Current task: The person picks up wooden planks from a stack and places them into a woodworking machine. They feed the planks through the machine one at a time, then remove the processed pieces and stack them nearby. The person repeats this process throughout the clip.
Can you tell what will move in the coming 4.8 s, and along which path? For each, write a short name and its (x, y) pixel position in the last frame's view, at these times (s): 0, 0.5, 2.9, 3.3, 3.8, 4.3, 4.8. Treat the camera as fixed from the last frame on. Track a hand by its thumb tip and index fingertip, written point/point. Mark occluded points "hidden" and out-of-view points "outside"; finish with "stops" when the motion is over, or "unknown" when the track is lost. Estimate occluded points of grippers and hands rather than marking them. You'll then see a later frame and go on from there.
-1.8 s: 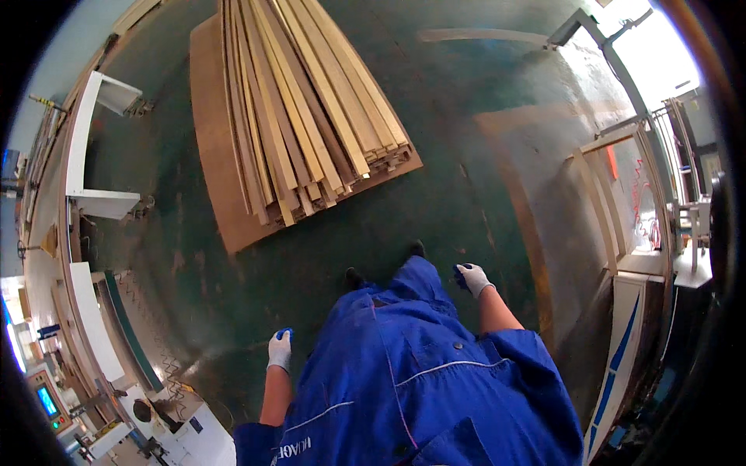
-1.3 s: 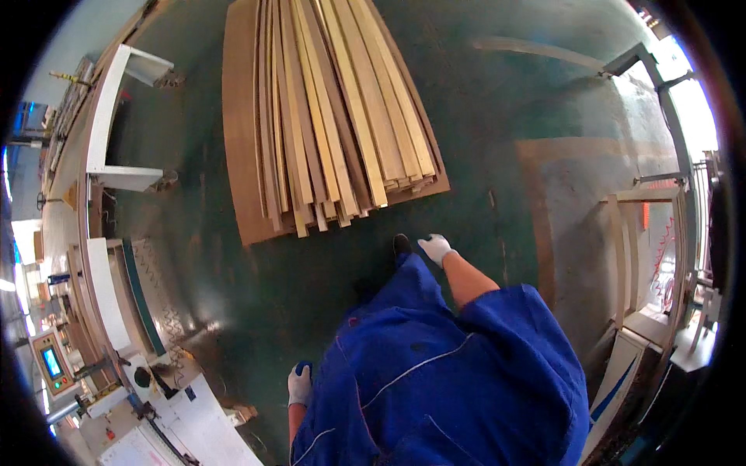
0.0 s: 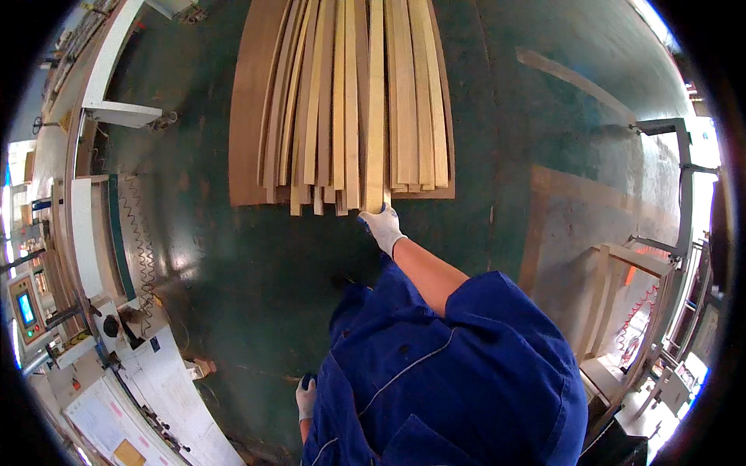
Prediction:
pale yellow wooden strip: (377, 79) (375, 59) hidden hidden hidden hidden hidden
long brown wooden plank: hidden hidden (63, 217) (63, 217) (69, 222) (75, 219) (74, 231)
left hand: (311, 378)/(308, 374) (314, 372)/(309, 369) (148, 281)/(147, 291) (74, 251)/(69, 264) (80, 244)/(79, 265) (82, 242)/(81, 263) (84, 257)/(84, 280)
right hand: (361, 213)/(370, 206) (362, 209)/(361, 211) (153, 157)/(157, 154) (105, 133)/(108, 127) (87, 113)/(80, 109) (93, 108)/(88, 110) (89, 129)/(84, 131)

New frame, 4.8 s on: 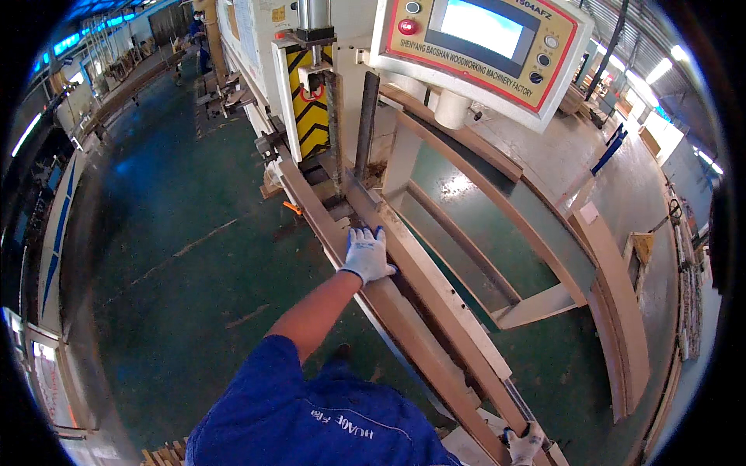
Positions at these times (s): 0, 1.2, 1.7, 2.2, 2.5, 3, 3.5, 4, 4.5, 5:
long brown wooden plank: (437, 305) (465, 356) (469, 362) (471, 364) (477, 384) (478, 370) (443, 321) (427, 290) (421, 277) (412, 267)
left hand: (392, 271)/(377, 228) (373, 259)/(362, 217) (376, 265)/(364, 219) (374, 259)/(359, 217) (369, 252)/(355, 214) (385, 243)/(371, 227) (392, 245)/(371, 221) stops
right hand: (508, 435)/(525, 423) (481, 400)/(502, 392) (487, 418)/(507, 417) (489, 416)/(512, 406) (505, 440)/(526, 436) (520, 437)/(535, 437) (537, 441)/(547, 452) (542, 440)/(546, 447) (543, 439)/(546, 446) (542, 442)/(541, 449)

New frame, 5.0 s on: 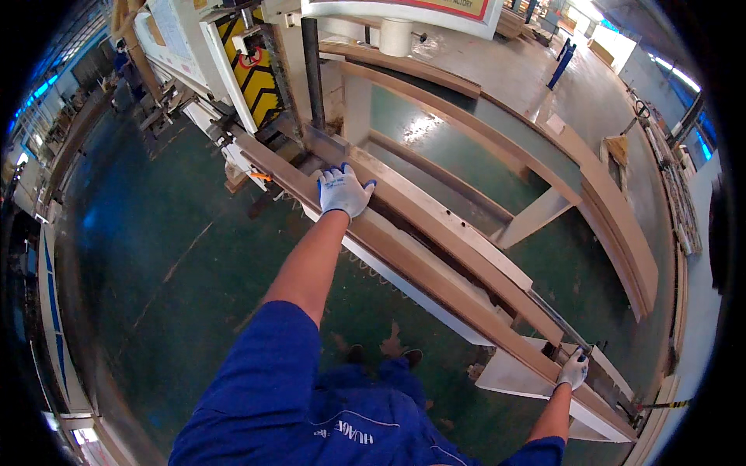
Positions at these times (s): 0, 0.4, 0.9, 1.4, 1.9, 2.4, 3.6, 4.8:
long brown wooden plank: (399, 203) (385, 192) (380, 191) (388, 195) (384, 198) hidden hidden hidden
long brown wooden plank: (420, 270) (420, 270) (420, 270) (420, 270) (420, 270) (420, 270) (420, 270) (487, 306)
left hand: (372, 183)/(344, 167) (372, 182)/(344, 167) (372, 182)/(345, 165) (372, 183)/(347, 165) (373, 183)/(347, 166) (374, 183)/(347, 165) (373, 184)/(351, 173) (406, 239)/(371, 217)
right hand: (581, 349)/(581, 357) (581, 349)/(580, 357) (580, 347)/(578, 357) (581, 348)/(580, 357) (581, 349)/(579, 357) (580, 348)/(579, 357) (580, 348)/(579, 357) (575, 391)/(581, 374)

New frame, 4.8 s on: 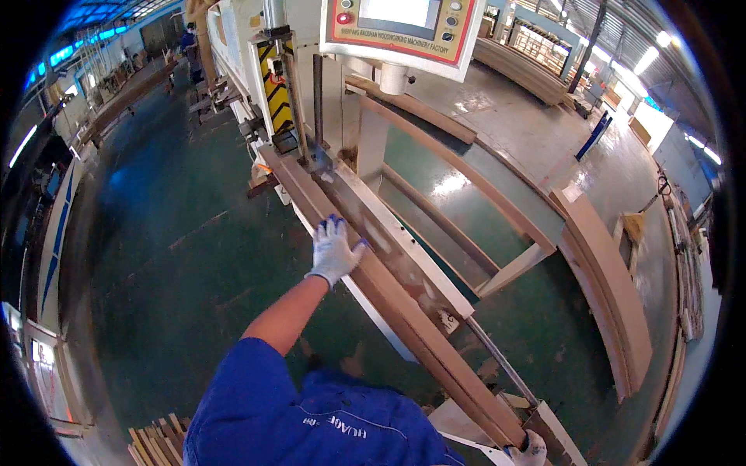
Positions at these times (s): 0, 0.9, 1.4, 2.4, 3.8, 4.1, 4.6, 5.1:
long brown wooden plank: (399, 301) (424, 299) (425, 305) (411, 272) (445, 330) (445, 329) (446, 330) (413, 273)
left hand: (361, 243)/(338, 218) (367, 211)/(347, 196) (349, 197)/(330, 178) (369, 224)/(351, 202) (358, 223)/(342, 200) (358, 223)/(341, 201) (359, 223)/(342, 202) (368, 225)/(350, 203)
right hand: (514, 446)/(524, 429) (498, 415)/(515, 395) (476, 392)/(496, 374) (515, 421)/(530, 409) (498, 423)/(522, 412) (498, 423)/(522, 412) (499, 423)/(523, 412) (511, 421)/(532, 405)

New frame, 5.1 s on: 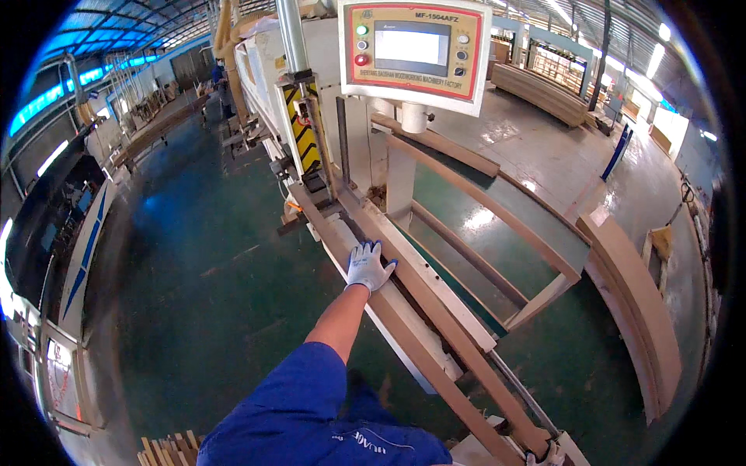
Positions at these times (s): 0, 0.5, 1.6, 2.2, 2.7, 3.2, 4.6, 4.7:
long brown wooden plank: (437, 309) (435, 310) (437, 311) (453, 328) (475, 380) (469, 370) (478, 368) (478, 368)
left hand: (395, 262)/(378, 241) (395, 262)/(378, 240) (398, 263)/(380, 242) (405, 261)/(392, 246) (379, 254)/(367, 236) (384, 258)/(369, 238) (389, 253)/(374, 235) (389, 253)/(374, 235)
right hand: (531, 453)/(553, 437) (532, 455)/(553, 438) (512, 431)/(533, 419) (490, 408)/(512, 398) (477, 398)/(498, 394) (474, 392)/(494, 393) (502, 416)/(533, 414) (502, 416)/(533, 413)

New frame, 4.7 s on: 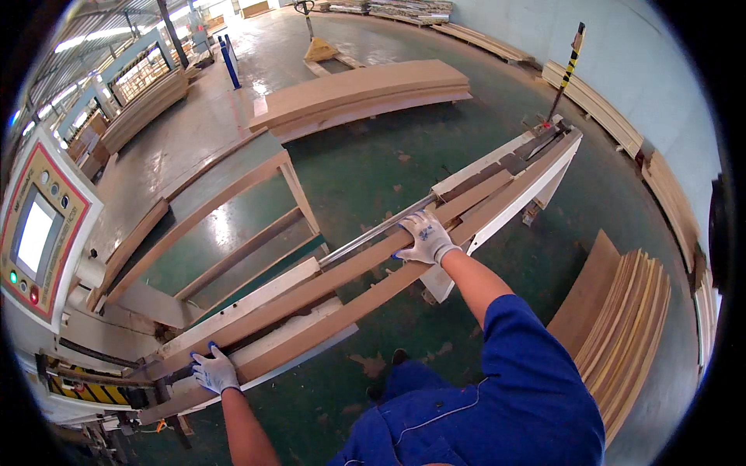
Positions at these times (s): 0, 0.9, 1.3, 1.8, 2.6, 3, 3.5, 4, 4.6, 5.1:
long brown wooden plank: (339, 277) (306, 292) (275, 311) (240, 330) (197, 353) (180, 359) (175, 362) (162, 369) hidden hidden
left hand: (210, 346)/(191, 356) (209, 345)/(190, 353) (209, 344)/(190, 353) (209, 344)/(190, 354) (212, 346)/(194, 356) (217, 339)/(196, 351) (219, 338)/(196, 349) (221, 337)/(202, 346) stops
right hand: (397, 254)/(404, 221) (397, 253)/(404, 219) (397, 253)/(404, 217) (399, 250)/(404, 221) (408, 238)/(410, 225) (418, 229)/(419, 216) stops

